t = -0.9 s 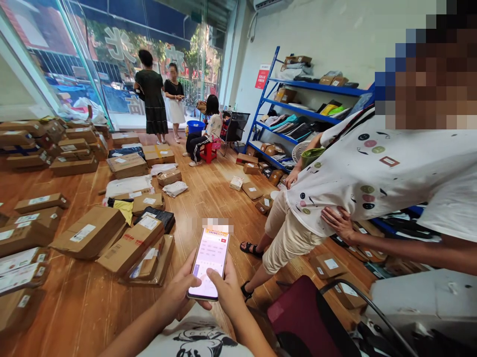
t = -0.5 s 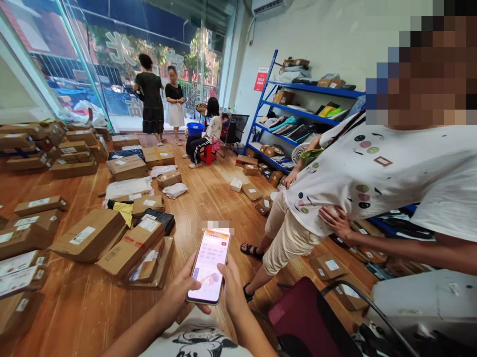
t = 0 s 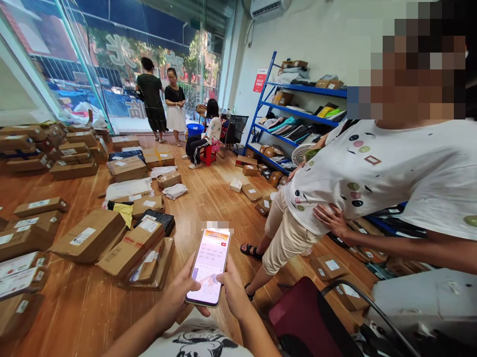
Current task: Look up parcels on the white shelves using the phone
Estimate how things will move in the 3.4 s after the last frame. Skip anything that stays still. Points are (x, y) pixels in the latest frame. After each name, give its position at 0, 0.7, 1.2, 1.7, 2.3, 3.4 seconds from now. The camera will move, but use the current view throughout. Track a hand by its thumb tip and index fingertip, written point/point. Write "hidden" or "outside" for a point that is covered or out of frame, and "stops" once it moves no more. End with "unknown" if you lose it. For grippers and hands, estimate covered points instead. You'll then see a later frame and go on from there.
left hand: (201, 285)/(204, 249) (201, 290)/(203, 252) (198, 286)/(200, 251) (197, 286)/(197, 250) (198, 288)/(204, 253) (196, 279)/(193, 249)
right hand: (218, 277)/(212, 251) (220, 259)/(214, 251) (214, 278)/(209, 254) (213, 261)/(210, 251) (228, 251)/(214, 246) (214, 291)/(218, 255)

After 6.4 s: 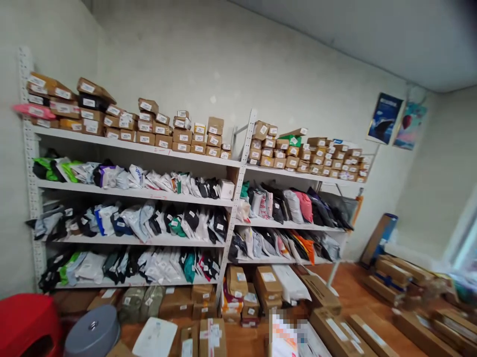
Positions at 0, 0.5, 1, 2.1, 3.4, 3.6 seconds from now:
smartphone: hidden hidden (204, 208) (198, 196) (205, 191) (204, 192)

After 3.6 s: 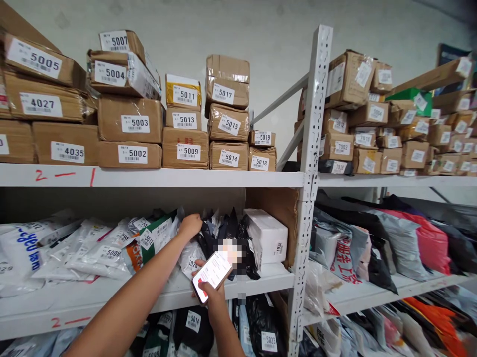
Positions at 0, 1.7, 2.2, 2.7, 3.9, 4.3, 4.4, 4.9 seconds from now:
smartphone: (214, 273) (223, 255) (220, 264) (216, 293) (213, 273) (217, 286) (221, 290) (265, 252)
black plastic parcel labeled 5027: (206, 231) (180, 219) (196, 245) (196, 245) (175, 267) (193, 268) (193, 271) (196, 267)
left hand: (204, 221)/(200, 222) (181, 204)/(181, 208) (211, 222)/(209, 221) (208, 227)/(207, 224) (194, 228)/(188, 240) (207, 232)/(205, 246) (206, 234)/(203, 245) (208, 234)/(206, 242)
right hand: (201, 284)/(200, 263) (210, 261)/(217, 244) (209, 269)/(217, 249) (207, 307)/(211, 271) (199, 272)/(210, 254) (203, 292)/(207, 273) (209, 291)/(211, 279) (271, 243)/(243, 240)

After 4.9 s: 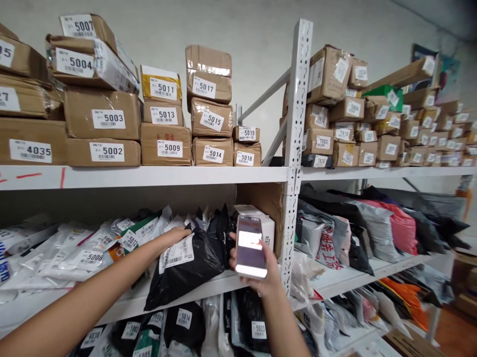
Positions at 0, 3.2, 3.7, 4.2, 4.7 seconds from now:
smartphone: (250, 246) outside outside hidden hidden
black plastic parcel labeled 5027: (185, 265) outside outside outside hidden
left hand: (197, 231)/(195, 239) outside outside outside unknown
right hand: (256, 237)/(230, 236) outside outside unknown

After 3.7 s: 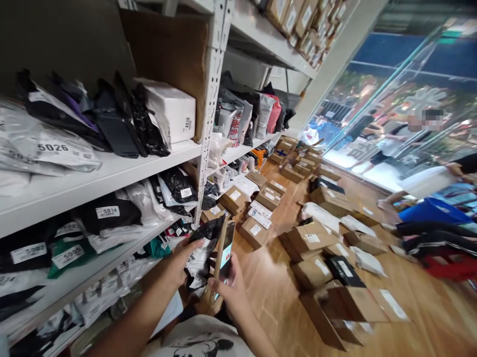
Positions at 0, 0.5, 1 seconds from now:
smartphone: (224, 258) (261, 269) (327, 296)
black plastic parcel labeled 5027: (201, 258) (223, 244) (274, 270)
left hand: (204, 240)/(203, 237) (217, 238)/(225, 238) (267, 251)/(264, 246)
right hand: (209, 279)/(220, 251) (277, 268)/(262, 247) (353, 289)/(315, 273)

